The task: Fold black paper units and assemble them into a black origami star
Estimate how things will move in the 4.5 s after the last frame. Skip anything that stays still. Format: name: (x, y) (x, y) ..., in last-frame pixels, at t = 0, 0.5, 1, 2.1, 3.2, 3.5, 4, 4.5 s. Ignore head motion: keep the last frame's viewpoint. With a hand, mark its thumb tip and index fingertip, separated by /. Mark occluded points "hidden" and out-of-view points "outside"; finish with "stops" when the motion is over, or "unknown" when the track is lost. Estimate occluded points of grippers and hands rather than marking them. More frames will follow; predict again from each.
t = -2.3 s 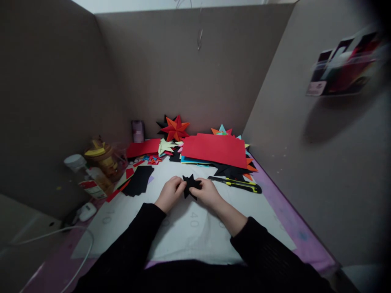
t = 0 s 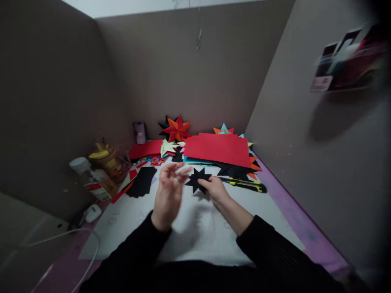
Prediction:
black origami star: (198, 180) (206, 175) (208, 176) (197, 183) (194, 175) (198, 175) (198, 181) (197, 176)
right hand: (198, 180)/(198, 181) (206, 173)/(208, 177) (207, 172)/(208, 178) (203, 184)/(195, 183) (199, 181)/(199, 177) (199, 177)/(200, 176) (199, 183)/(199, 180) (201, 176)/(204, 182)

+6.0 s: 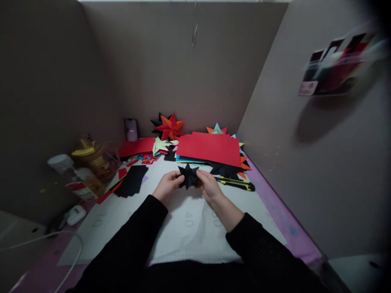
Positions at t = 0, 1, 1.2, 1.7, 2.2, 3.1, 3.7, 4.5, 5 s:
left hand: (186, 177)/(185, 178) (188, 179)/(182, 181) (188, 180)/(182, 182) (186, 179)/(185, 177) (184, 175)/(180, 168) (184, 174)/(183, 171) (188, 181)/(182, 175) stops
right hand: (196, 171)/(194, 176) (195, 172)/(194, 172) (196, 170)/(195, 175) (194, 173)/(192, 175) (188, 181)/(191, 180) (190, 181)/(192, 181) (195, 174)/(199, 164) (190, 178)/(193, 168) (198, 170)/(195, 173)

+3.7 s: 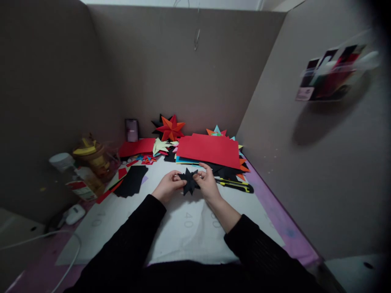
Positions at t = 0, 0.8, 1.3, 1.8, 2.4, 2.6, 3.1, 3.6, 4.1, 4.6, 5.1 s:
black origami star: (189, 181) (189, 176) (191, 177) (190, 178) (189, 177) (189, 177) (183, 170) (188, 175) stops
left hand: (188, 182)/(182, 176) (187, 177)/(183, 174) (187, 179)/(181, 177) (187, 181)/(181, 177) (188, 179)/(185, 176) (191, 182)/(188, 174) (186, 174)/(184, 170) (185, 174)/(186, 172) (183, 176)/(183, 181) stops
right hand: (195, 174)/(199, 165) (190, 179)/(193, 169) (198, 171)/(195, 174) (197, 174)/(195, 177) (196, 174)/(194, 169) (194, 175)/(191, 171) (198, 175)/(194, 170) (190, 176)/(194, 179) (191, 179)/(192, 176) (192, 178)/(194, 175) (193, 179)/(195, 175)

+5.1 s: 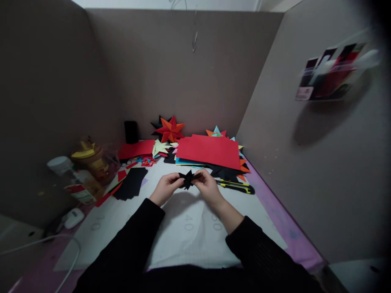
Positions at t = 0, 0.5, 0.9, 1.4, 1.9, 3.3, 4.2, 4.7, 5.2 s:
left hand: (185, 180)/(185, 182) (184, 179)/(185, 175) (185, 180)/(185, 176) (182, 176)/(184, 176) (185, 179)/(181, 172) (186, 176)/(187, 175) (183, 176)/(184, 180) (185, 178)/(186, 179) (187, 179)/(189, 179)
right hand: (192, 180)/(195, 177) (192, 180)/(195, 176) (193, 181)/(196, 176) (192, 180)/(196, 177) (204, 171)/(194, 175) (190, 183)/(189, 181) (191, 178)/(195, 182) (198, 180)/(194, 179) (195, 178)/(193, 177)

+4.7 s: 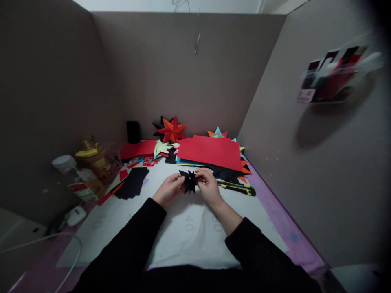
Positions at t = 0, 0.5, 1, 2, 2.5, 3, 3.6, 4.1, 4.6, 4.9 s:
left hand: (187, 178)/(187, 179) (189, 179)/(190, 179) (192, 182)/(192, 177) (195, 185)/(195, 178) (193, 184)/(192, 178) (191, 183)/(190, 179) (191, 184)/(189, 179) unknown
right hand: (199, 180)/(195, 179) (196, 178)/(194, 177) (195, 177)/(194, 176) (194, 175)/(197, 175) (197, 175)/(193, 168) (193, 179)/(187, 169) (193, 179)/(191, 171) (189, 181)/(189, 179) (192, 179)/(191, 176) (192, 180)/(191, 179)

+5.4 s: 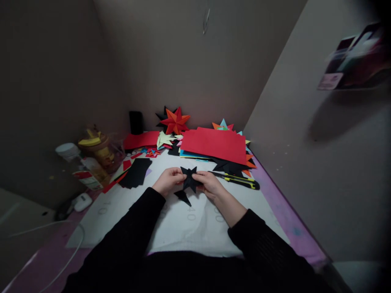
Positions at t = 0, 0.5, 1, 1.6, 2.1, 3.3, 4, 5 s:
black origami star: (190, 179) (196, 173) (194, 174) (194, 175) (185, 183) (188, 179) (192, 171) (188, 171)
pointed black paper unit: (183, 197) (184, 197) (182, 178) (176, 189) stops
spiky black paper piece: hidden hidden hidden (171, 170) hidden hidden (152, 173) (152, 173)
left hand: (188, 176)/(183, 178) (184, 198)/(183, 192) (180, 174)/(181, 178) (168, 163)/(167, 164) (182, 173)/(181, 171) (171, 162)/(172, 165) (187, 177)/(183, 171) (186, 174)/(184, 174)
right hand: (192, 175)/(192, 176) (197, 170)/(198, 171) (196, 171)/(196, 173) (196, 170)/(198, 172) (190, 176)/(193, 174) (189, 175)/(190, 177) (195, 169)/(196, 172) (195, 168)/(195, 166)

